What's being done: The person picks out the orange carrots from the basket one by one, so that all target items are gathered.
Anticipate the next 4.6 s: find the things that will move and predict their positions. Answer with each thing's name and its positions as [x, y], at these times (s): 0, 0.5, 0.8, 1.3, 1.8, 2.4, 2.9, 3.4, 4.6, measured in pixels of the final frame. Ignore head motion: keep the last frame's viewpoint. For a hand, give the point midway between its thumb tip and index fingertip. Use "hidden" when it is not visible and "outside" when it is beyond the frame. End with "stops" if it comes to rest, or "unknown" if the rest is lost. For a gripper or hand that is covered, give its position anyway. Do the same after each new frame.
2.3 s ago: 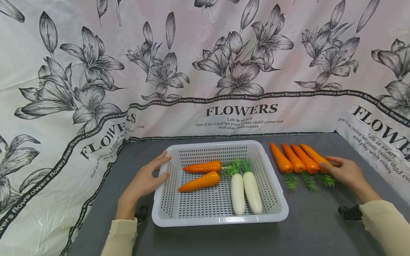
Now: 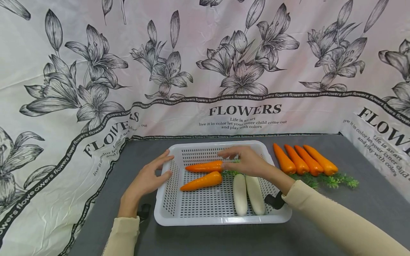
light orange carrot: [204, 181] [204, 181] [204, 182] [203, 183] [204, 187] [329, 158] [204, 179] [212, 168] [288, 147]
right hand: [223, 160] [211, 172] [210, 177] [211, 179] [212, 183] [213, 182] [209, 177] [224, 164] [297, 146]

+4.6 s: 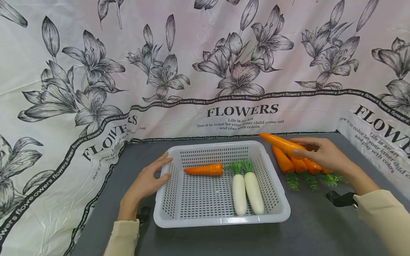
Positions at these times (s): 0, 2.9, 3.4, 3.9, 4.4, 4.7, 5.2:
light orange carrot: [285, 146] [328, 157] stops
deep orange carrot: [283, 160] [283, 160] [283, 160] [283, 160] [283, 160] [283, 160] [271, 159]
right hand: [294, 145] [340, 159] unknown

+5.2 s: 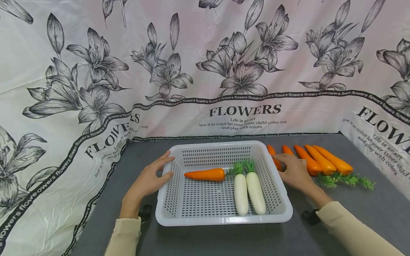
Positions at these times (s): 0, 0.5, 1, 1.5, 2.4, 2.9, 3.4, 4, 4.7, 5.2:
deep orange carrot: [275, 159] [276, 158] [278, 158] [281, 158] [280, 158] [284, 158] [284, 162] stops
right hand: [272, 162] [272, 162] [278, 162] [282, 162] [281, 163] [284, 163] [282, 159] [263, 142] [223, 158] [214, 171]

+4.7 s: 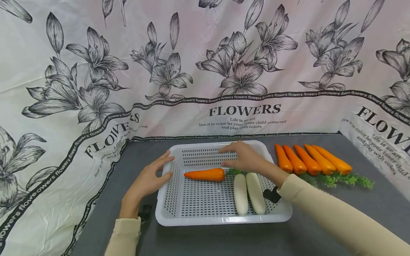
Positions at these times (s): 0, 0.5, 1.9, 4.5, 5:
deep orange carrot: [207, 175] [207, 175] [233, 145] hidden hidden
right hand: [223, 158] [214, 171] [243, 147] unknown

